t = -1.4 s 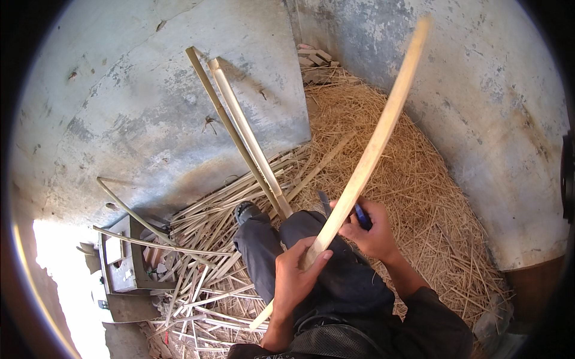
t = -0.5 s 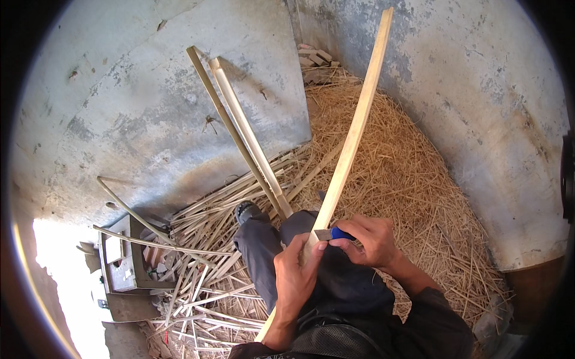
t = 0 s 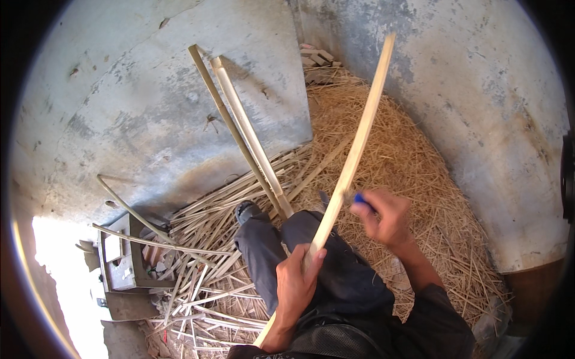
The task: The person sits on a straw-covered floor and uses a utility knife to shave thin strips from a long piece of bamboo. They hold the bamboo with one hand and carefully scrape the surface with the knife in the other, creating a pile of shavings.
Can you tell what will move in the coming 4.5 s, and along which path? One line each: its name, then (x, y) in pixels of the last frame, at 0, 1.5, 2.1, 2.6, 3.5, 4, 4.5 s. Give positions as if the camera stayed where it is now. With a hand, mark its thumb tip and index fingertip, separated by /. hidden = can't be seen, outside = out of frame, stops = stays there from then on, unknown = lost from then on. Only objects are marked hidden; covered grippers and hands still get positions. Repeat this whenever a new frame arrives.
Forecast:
long split bamboo strip: (332, 214) (333, 234) (323, 243) (301, 239) (324, 210) (325, 209) (330, 224)
blue utility knife: (361, 200) (384, 162) (390, 136) (413, 161) (331, 242) (330, 241) (372, 194)
left hand: (322, 251)/(314, 252) (316, 276)/(307, 277) (299, 292)/(293, 293) (288, 280)/(282, 282) (322, 242)/(315, 246) (320, 244)/(312, 246) (319, 263)/(311, 265)
right hand: (350, 211)/(359, 198) (376, 165)/(380, 160) (383, 133)/(386, 131) (407, 159)/(415, 164) (325, 248)/(328, 233) (325, 248)/(330, 235) (361, 198)/(365, 189)

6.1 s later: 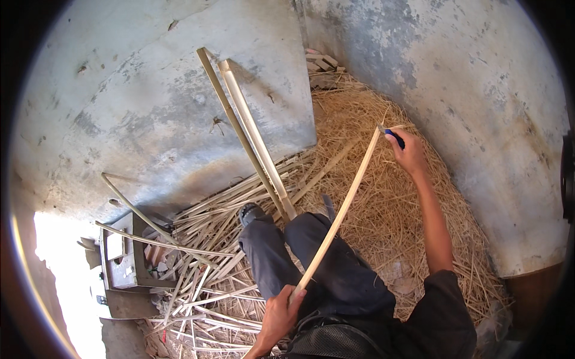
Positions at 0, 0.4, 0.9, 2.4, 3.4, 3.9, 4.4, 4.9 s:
long split bamboo strip: (325, 244) (322, 244) (284, 241) (268, 225) (223, 229) (236, 209) (249, 170) (264, 153)
blue utility knife: (393, 136) (385, 138) hidden (386, 251) stops
long machete: (329, 208) (329, 208) (329, 208) (333, 223) (364, 228) (374, 212) (366, 237) (364, 186)
left hand: (305, 291)/(297, 295) (301, 288)/(293, 291) (274, 286)/(269, 291) (259, 264)/(257, 257) (241, 226)/(233, 222) (272, 210)/(272, 212) (272, 189)/(273, 188) (287, 184)/(288, 179)
right hand: (387, 135)/(390, 131) (378, 137)/(381, 134) (398, 169)/(403, 172) (335, 251)/(345, 244) (370, 248)/(380, 229) (375, 245)/(378, 249) (377, 260)/(384, 258) (369, 232)/(373, 240)

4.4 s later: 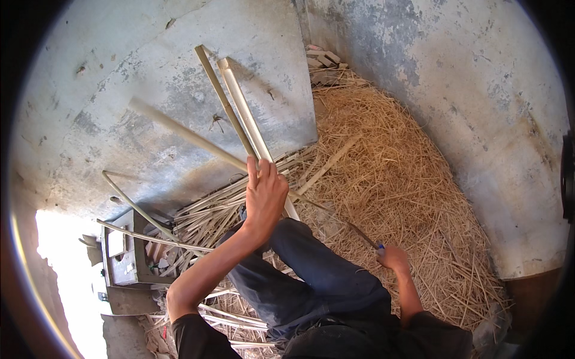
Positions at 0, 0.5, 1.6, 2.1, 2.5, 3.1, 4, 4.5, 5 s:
long split bamboo strip: (247, 168) (262, 151) (276, 133) (284, 128) (290, 126) (306, 119) (301, 117) (294, 120) (292, 120)
long machete: (365, 237) (362, 186) (351, 200) (340, 151) (332, 147) (341, 178) (335, 186) (332, 174) (347, 164)
left hand: (270, 187)/(272, 186) (285, 183)/(286, 177) (295, 168)/(299, 176) (300, 166)/(291, 173) (269, 142)/(267, 139) (296, 83)/(311, 113) (288, 85)/(306, 118) (279, 90)/(300, 122) (276, 95)/(295, 127)
right hand: (376, 259)/(384, 257) (369, 231)/(373, 239) (354, 239)/(359, 248) (320, 197)/(324, 189) (320, 190)/(324, 186) (344, 215)/(343, 225) (333, 218)/(335, 225) (331, 215)/(336, 226) (337, 214)/(341, 218)

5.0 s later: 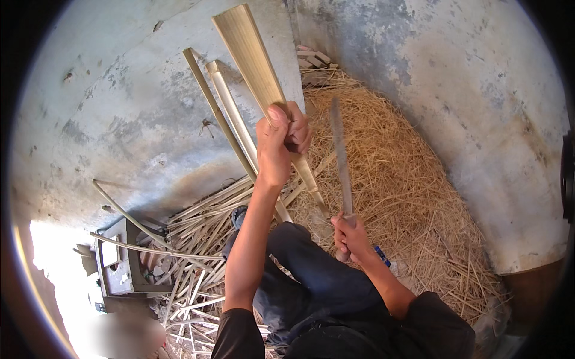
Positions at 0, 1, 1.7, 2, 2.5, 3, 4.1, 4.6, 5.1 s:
long split bamboo strip: (286, 127) (294, 128) (272, 128) (255, 135) (257, 133) (273, 122) (294, 124) (295, 127) (281, 136)
long machete: (343, 171) (321, 177) (337, 211) (333, 225) (335, 231) (338, 218) (322, 187) (321, 184) (322, 199)
left hand: (269, 102)/(288, 134) (280, 101)/(297, 135) (234, 87)/(265, 115) (207, 94)/(240, 119) (209, 93)/(244, 117) (244, 85)/(265, 97) (284, 84)/(295, 94) (286, 90)/(298, 102) (265, 101)/(277, 109)
right hand: (332, 219)/(336, 223) (318, 222)/(323, 229) (336, 242)/(339, 247) (334, 249)/(337, 254) (335, 256)/(338, 258) (337, 250)/(340, 254) (317, 218)/(322, 224) (315, 220)/(321, 224) (320, 229)/(323, 229)

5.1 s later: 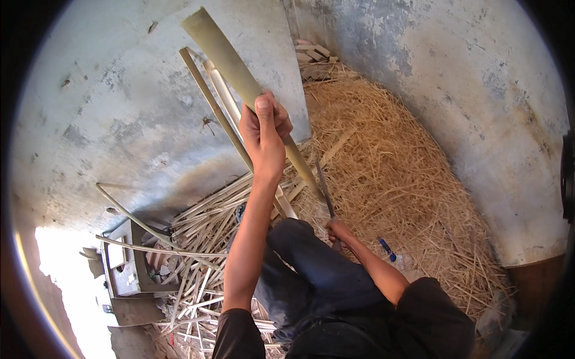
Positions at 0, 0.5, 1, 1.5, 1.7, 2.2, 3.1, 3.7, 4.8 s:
long split bamboo strip: (279, 131) (252, 147) (226, 250) (238, 248) (249, 243) (267, 247) (256, 257) (246, 219) (371, 139)
long machete: (325, 193) (313, 187) (334, 194) (385, 150) (406, 140) (425, 141) (436, 133) (417, 150) (511, 103)
left hand: (260, 96)/(274, 104) (209, 112)/(233, 122) (127, 309)/(128, 306) (110, 323)/(126, 319) (119, 318)/(134, 315) (130, 300)/(143, 303) (129, 307)/(140, 310) (119, 297)/(130, 299) (227, 163)/(254, 162)
right hand: (325, 223)/(327, 223) (324, 224)/(328, 228) (335, 212)/(336, 208) (374, 173)/(359, 176) (390, 158)/(373, 157) (416, 155)/(398, 150) (408, 156)/(409, 166) (409, 179)/(418, 175) (496, 111)/(485, 97)

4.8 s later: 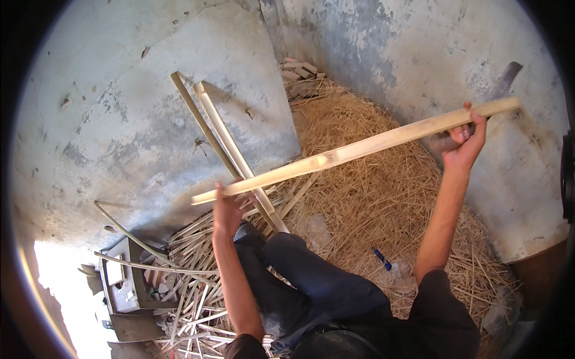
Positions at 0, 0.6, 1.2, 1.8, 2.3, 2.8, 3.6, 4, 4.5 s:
long split bamboo strip: (350, 153) (387, 103) (316, 115) (295, 118) (288, 114) (292, 124) (278, 131) (271, 137) (267, 138)
long machete: (490, 101) (430, 43) (390, 54) (357, 147) (335, 176) (321, 190) (310, 178) (307, 185) (311, 195)
left hand: (218, 182)/(243, 181) (351, 144)/(340, 120) (329, 154)/(327, 146) (296, 96)/(317, 112) (256, 37)/(300, 64) (258, 47)/(296, 80) (236, 57)/(269, 90) (224, 64)/(260, 96) (215, 66)/(254, 98)
right hand: (474, 111)/(463, 99) (397, 60)/(384, 56) (372, 74)/(358, 88) (370, 182)/(349, 198) (346, 212)/(332, 228) (336, 216)/(326, 234) (322, 207)/(316, 227) (319, 217)/(319, 235) (309, 233)/(318, 240)

